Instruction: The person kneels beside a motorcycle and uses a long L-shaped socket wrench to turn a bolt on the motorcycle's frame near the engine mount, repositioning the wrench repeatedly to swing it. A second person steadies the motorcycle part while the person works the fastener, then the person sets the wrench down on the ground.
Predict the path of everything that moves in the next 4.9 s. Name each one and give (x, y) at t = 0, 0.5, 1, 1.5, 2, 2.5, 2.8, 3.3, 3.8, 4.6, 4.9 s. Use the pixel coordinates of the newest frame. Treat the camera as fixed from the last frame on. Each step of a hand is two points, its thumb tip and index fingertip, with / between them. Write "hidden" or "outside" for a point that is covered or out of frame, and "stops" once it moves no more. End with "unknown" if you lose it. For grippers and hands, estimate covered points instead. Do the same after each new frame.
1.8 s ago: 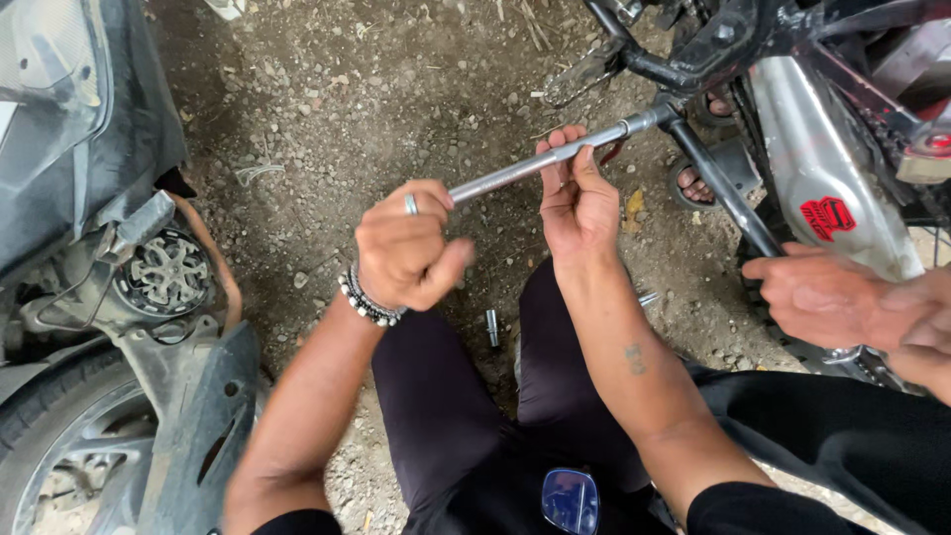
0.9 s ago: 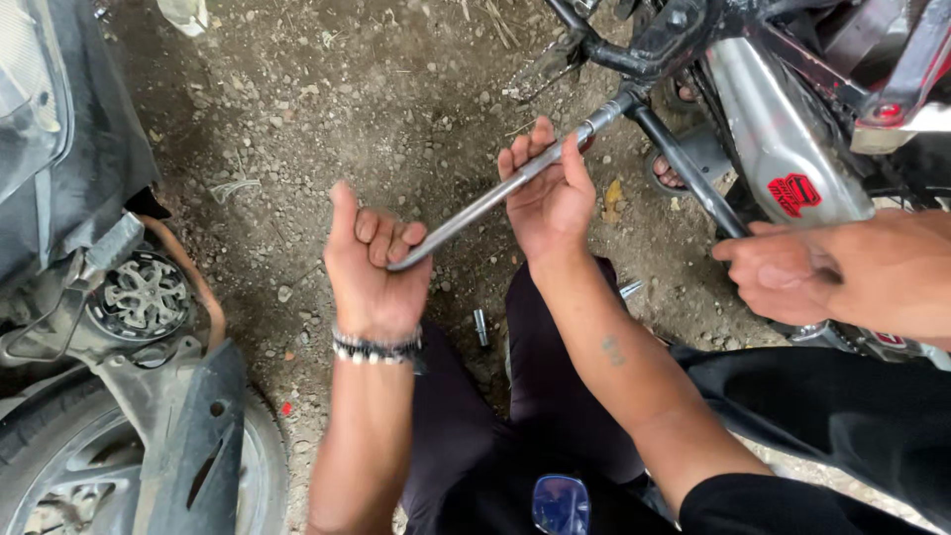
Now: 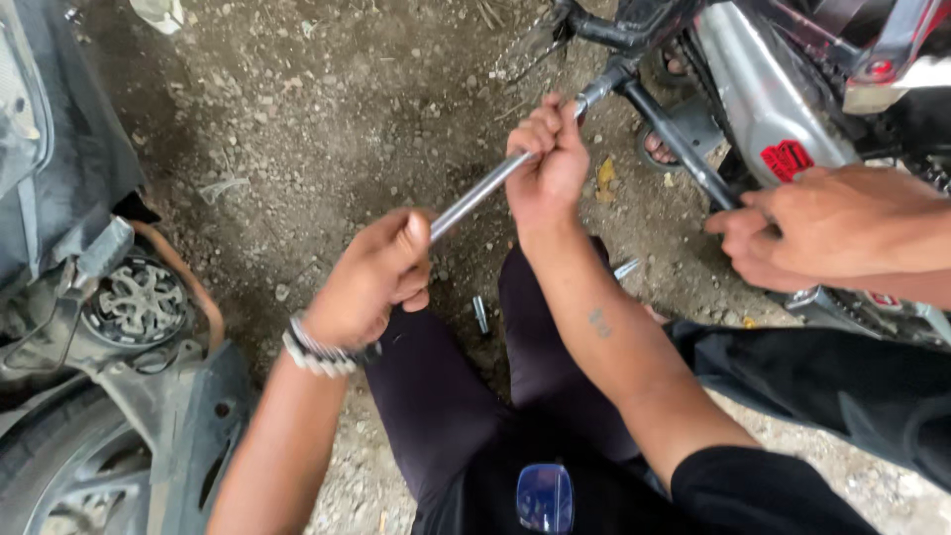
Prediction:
L-shaped socket wrench: (498, 177) (491, 168) (467, 135) (485, 152) (506, 161) (488, 186) (495, 182) (469, 179) (486, 168) (468, 154) (475, 148)
left hand: (428, 216)/(411, 218) (399, 189)/(408, 224) (389, 193)/(368, 173) (462, 235)/(463, 201) (388, 213)/(430, 246) (430, 270)/(422, 241) (447, 253)/(429, 258) (426, 236)/(372, 208) (433, 192)/(400, 199) (409, 239)/(376, 181) (399, 184)/(399, 185)
right hand: (574, 107)/(556, 105) (577, 100)/(550, 104) (586, 89)/(567, 89) (607, 84)/(592, 93) (615, 80)/(599, 91) (590, 95)/(568, 90) (582, 107)/(564, 106) (590, 89)/(573, 97) (596, 77)/(581, 89) (593, 80)/(570, 90) (596, 85)/(575, 81)

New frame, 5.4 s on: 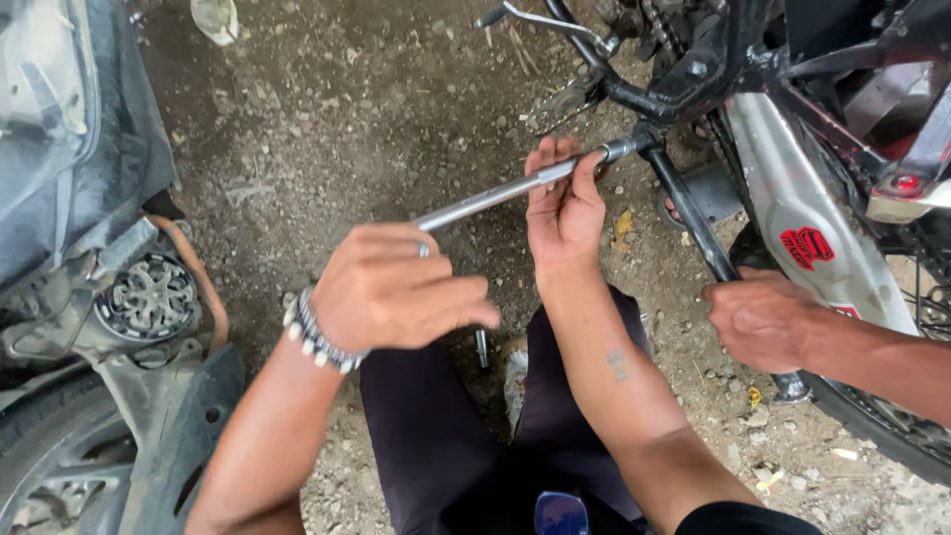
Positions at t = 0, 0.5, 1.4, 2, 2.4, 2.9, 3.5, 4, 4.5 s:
L-shaped socket wrench: (508, 190) (501, 224) (492, 230) (497, 202) (503, 204) (508, 214) (501, 192) (486, 212) (502, 201)
left hand: (488, 328)/(461, 297) (337, 193)/(361, 245) (356, 271)/(359, 251) (438, 242)/(414, 216) (435, 264)/(420, 240) (377, 223)/(393, 209) (378, 231)/(386, 218) (424, 265)/(411, 230) (435, 232)/(427, 213)
right hand: (597, 156)/(572, 143) (607, 157)/(592, 154) (601, 146)/(586, 148) (599, 145)/(581, 146) (598, 163)/(581, 139) (595, 158)/(581, 141) (587, 149)/(565, 150) (598, 151)/(581, 154) (584, 154)/(571, 157)

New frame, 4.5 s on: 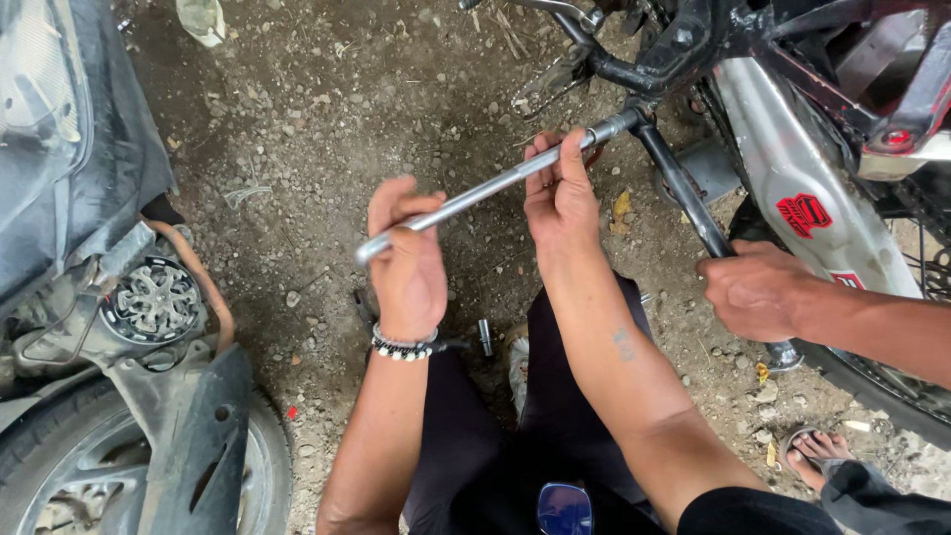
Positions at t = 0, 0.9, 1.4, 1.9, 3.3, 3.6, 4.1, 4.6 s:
L-shaped socket wrench: (493, 186) (483, 197) (473, 204) (419, 279) (435, 282) stops
left hand: (429, 221)/(421, 203) (457, 214)/(436, 201) (383, 233)/(398, 232) (311, 308)/(336, 309) (464, 306)/(470, 309) (501, 522)/(521, 518) outside outside
right hand: (577, 135)/(565, 139) (573, 149)/(559, 143) (550, 162)/(528, 146) (631, 105)/(604, 109) (561, 364)/(546, 385) (611, 469)/(610, 506) (695, 393)/(693, 398) (561, 416)/(568, 418)

